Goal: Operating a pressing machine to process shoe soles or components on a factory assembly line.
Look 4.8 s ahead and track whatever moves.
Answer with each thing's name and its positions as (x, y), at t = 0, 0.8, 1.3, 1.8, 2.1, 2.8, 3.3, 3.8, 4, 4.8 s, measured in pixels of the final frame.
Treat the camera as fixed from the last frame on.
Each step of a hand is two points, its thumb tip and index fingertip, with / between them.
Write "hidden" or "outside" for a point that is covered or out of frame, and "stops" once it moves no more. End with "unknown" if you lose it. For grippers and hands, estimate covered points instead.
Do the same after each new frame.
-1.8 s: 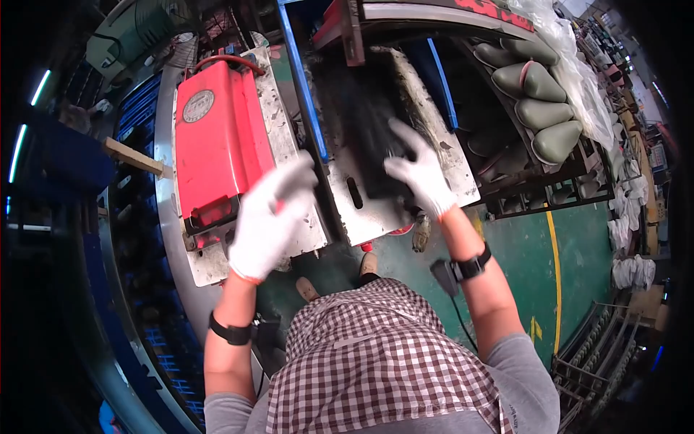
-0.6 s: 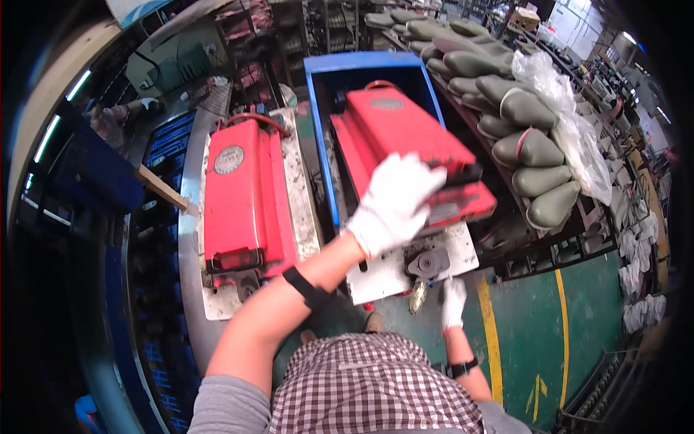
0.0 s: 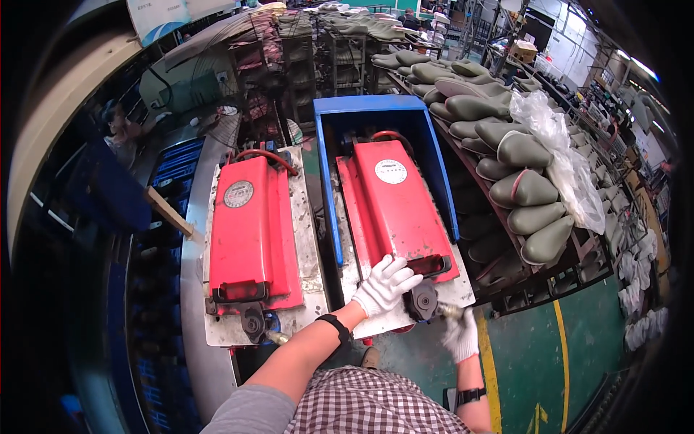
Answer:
left hand: (398, 288)/(419, 276) (267, 303)/(256, 296) (281, 301)/(262, 299) stops
right hand: (468, 308)/(450, 312) (304, 330)/(305, 317) (269, 338)/(279, 327) stops

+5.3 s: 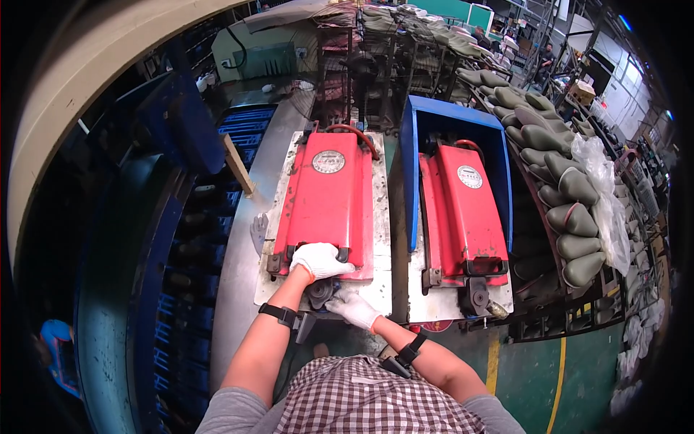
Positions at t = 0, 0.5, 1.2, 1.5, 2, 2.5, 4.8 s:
red press lid: (326, 199) (326, 199) (327, 173) (322, 147) (302, 153) stops
black shoe on last: hidden hidden hidden hidden (283, 248) (216, 311) hidden
left hand: (354, 270)/(330, 265) (356, 270)/(333, 265) (337, 199)/(338, 172) (314, 189)/(313, 152) (259, 280)/(272, 265) (199, 302)/(200, 302) (235, 185)/(210, 144)
right hand: (327, 304)/(330, 302) (310, 326)/(324, 341) (330, 254)/(337, 248) (312, 236)/(333, 206) (299, 269)/(306, 240) (320, 279)/(319, 262) (316, 226)/(330, 202)

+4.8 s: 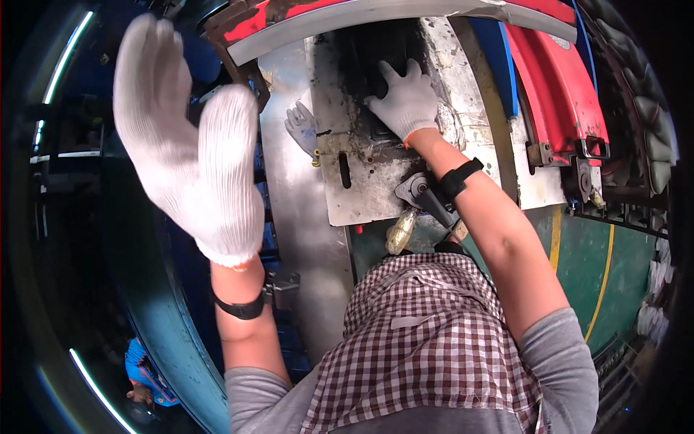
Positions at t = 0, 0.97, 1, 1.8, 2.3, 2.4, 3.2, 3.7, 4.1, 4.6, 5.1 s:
red press lid: (555, 87) (555, 87) (555, 87) (555, 87) (555, 87) (555, 87) (638, 95) hidden hidden hidden hidden
red press lid: (380, 11) (411, 51) (411, 56) (408, 69) (418, 62) stops
cam latch with brass handle: (588, 187) (588, 187) (588, 187) (588, 187) (579, 182) (577, 182) (607, 185) stops
cam latch with brass handle: (412, 206) (412, 206) (412, 206) (459, 198) (499, 195) stops
black shoe on last: hidden hidden hidden hidden hidden hidden hidden (578, 117) (544, 150) (357, 262) (290, 250)
left hand: (237, 70)/(144, 28) (463, 112)/(434, 106) (460, 123)/(432, 115) (447, 152)/(432, 143) (540, 180)/(547, 162) (550, 183)/(557, 164) (628, 118)/(638, 114) (617, 108)/(616, 69) (560, 200)/(527, 153) (334, 258)/(332, 251) (261, 247)/(268, 249)
right hand: (375, 101)/(386, 64) (447, 234)/(444, 230) (442, 241)/(438, 235) (502, 193)/(490, 196) (591, 187)/(588, 191) (585, 196)/(582, 202) (552, 126)/(565, 98) (596, 123)/(574, 117) (571, 184)/(546, 150) (526, 181)/(522, 163) (525, 175)/(522, 158)

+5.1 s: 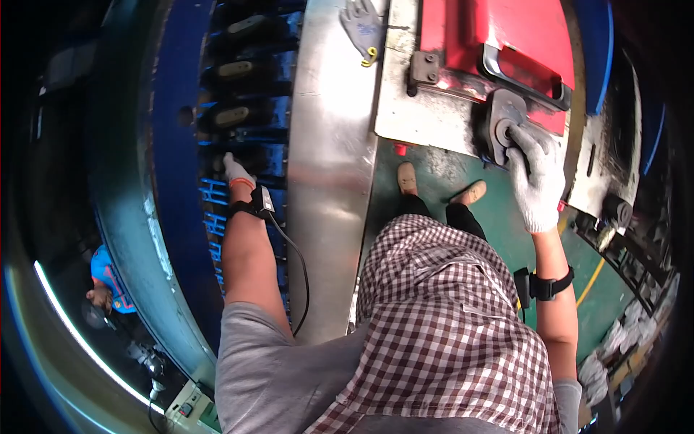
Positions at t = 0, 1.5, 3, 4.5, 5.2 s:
black shoe on last: (252, 159) (248, 142) stops
left hand: (223, 152)/(233, 155) (304, 174)/(281, 174) (304, 175)/(283, 175) (306, 175)/(285, 175) (239, 206)/(244, 218)
right hand: (515, 152)/(515, 130) (518, 144)/(521, 123) (523, 146)/(526, 121) (526, 144)/(529, 122) (538, 145)/(538, 122)

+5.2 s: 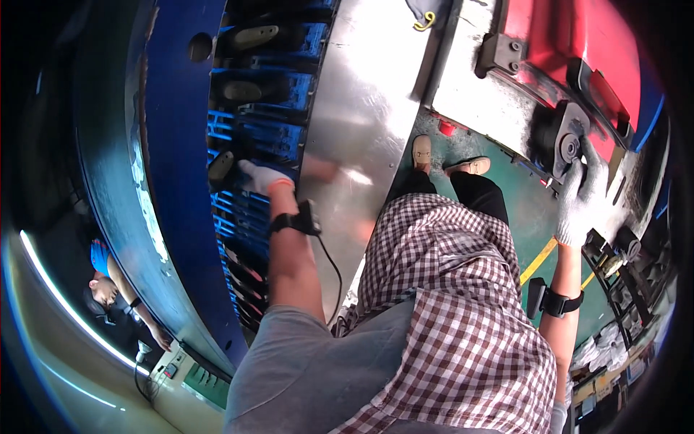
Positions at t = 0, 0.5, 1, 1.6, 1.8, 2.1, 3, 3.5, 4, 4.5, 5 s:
red press lid: hidden hidden hidden hidden hidden hidden hidden (640, 98) (649, 109) stops
cam latch with brass handle: (620, 253) (620, 253) (620, 253) (620, 253) (620, 253) (620, 253) (620, 253) (598, 241) (596, 222) (592, 212) (592, 207)
black shoe on last: (233, 166) (229, 162) (327, 154) (661, 166) (657, 125) (647, 100) hidden hidden hidden hidden hidden
left hand: (237, 165)/(242, 177) (209, 162)/(221, 154) (291, 190)/(310, 144) (666, 155)/(630, 57) unknown
right hand: (579, 159)/(586, 137) (576, 160)/(583, 135) (563, 160)/(569, 139) (630, 182)/(643, 155) (636, 124)/(654, 122) (616, 97)/(638, 95) (618, 221)/(620, 214) (577, 243)/(561, 229) (602, 244)/(608, 244) (612, 212)/(607, 211) (610, 204)/(606, 206)

